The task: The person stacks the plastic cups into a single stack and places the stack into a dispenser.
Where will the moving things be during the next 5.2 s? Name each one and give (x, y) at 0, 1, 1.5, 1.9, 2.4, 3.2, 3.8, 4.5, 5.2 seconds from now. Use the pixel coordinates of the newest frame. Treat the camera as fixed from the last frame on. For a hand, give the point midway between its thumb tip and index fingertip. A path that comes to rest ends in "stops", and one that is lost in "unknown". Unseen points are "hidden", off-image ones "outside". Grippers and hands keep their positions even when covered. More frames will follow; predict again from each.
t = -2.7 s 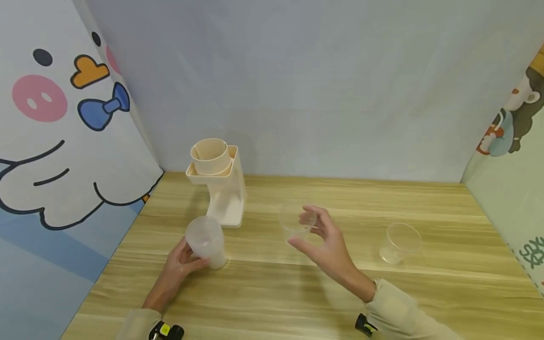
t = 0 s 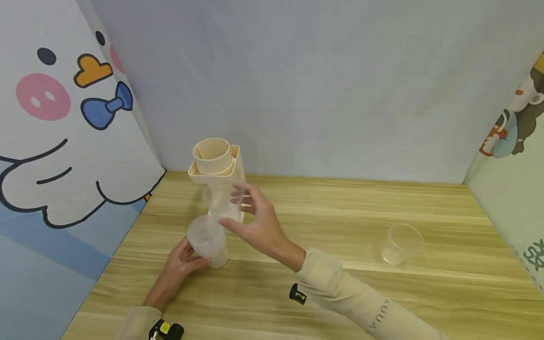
clear plastic cup: (224, 204) (199, 206) (198, 212) (200, 224) (204, 232) (207, 234) hidden hidden hidden
right hand: (227, 201) (204, 202) (202, 208) (205, 217) (206, 224) (210, 225) (228, 229) (254, 239) (281, 250)

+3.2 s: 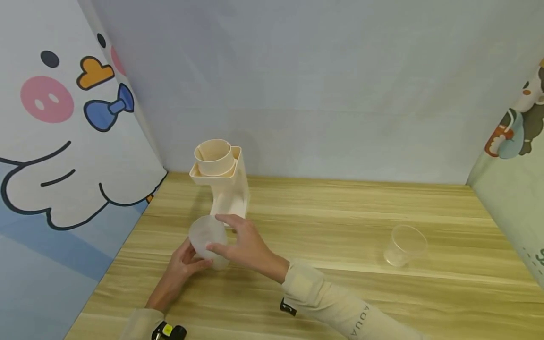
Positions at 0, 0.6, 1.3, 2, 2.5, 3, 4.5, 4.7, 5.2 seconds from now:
right hand: (212, 227) (230, 231) (256, 241) (283, 252) (304, 255) (323, 255) (389, 260) (394, 258) (397, 248)

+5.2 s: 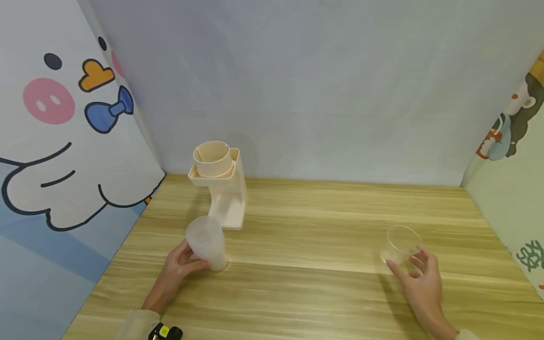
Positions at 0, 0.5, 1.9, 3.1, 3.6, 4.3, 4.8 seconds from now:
clear plastic cup: (400, 246) (397, 245) (361, 236) (325, 230) (313, 225) (292, 219) (276, 215)
right hand: (392, 248) (387, 239) (353, 229) (321, 223) (309, 219) (289, 211) (275, 208)

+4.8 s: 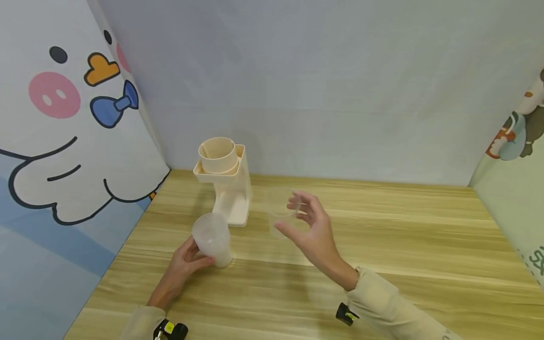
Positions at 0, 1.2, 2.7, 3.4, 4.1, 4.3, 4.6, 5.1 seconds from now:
clear plastic cup: (283, 213) (246, 202) (209, 203) (209, 214) (211, 231) (212, 232) hidden hidden
right hand: (281, 206) (247, 197) (213, 196) (211, 208) (212, 220) (214, 221) (216, 224) (221, 229)

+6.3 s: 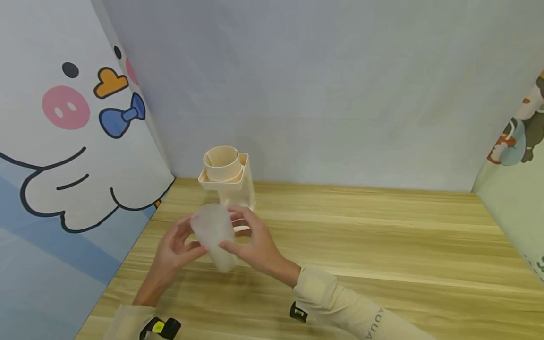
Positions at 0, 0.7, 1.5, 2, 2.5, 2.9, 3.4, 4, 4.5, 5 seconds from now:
stack of translucent plastic cups: (216, 236) (213, 222) (209, 198) (209, 185) (206, 167) (202, 149) (204, 131) (207, 123) (210, 127) (213, 132)
left hand: (203, 229) (200, 211) (196, 185) (194, 173) (191, 155) (188, 142) (187, 127) (191, 120) (194, 123) (199, 130)
right hand: (223, 222) (221, 205) (217, 180) (216, 167) (213, 151) (210, 138) (211, 123) (214, 115) (216, 117) (221, 126)

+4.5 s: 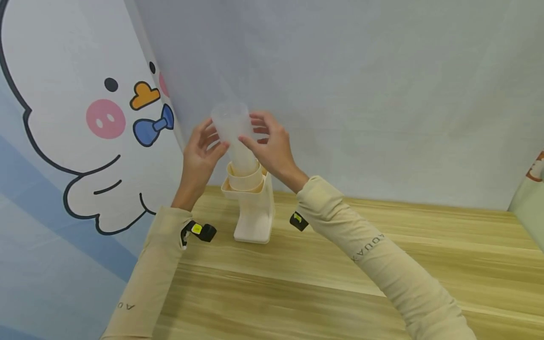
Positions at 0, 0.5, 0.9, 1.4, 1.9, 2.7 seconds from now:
stack of translucent plastic cups: (235, 137) (238, 142) (241, 152) (243, 157) (244, 163) (244, 164)
left hand: (221, 134) (224, 140) (228, 149) (231, 157) stops
right hand: (242, 128) (246, 136) (249, 145) (252, 151) (254, 155) (253, 156)

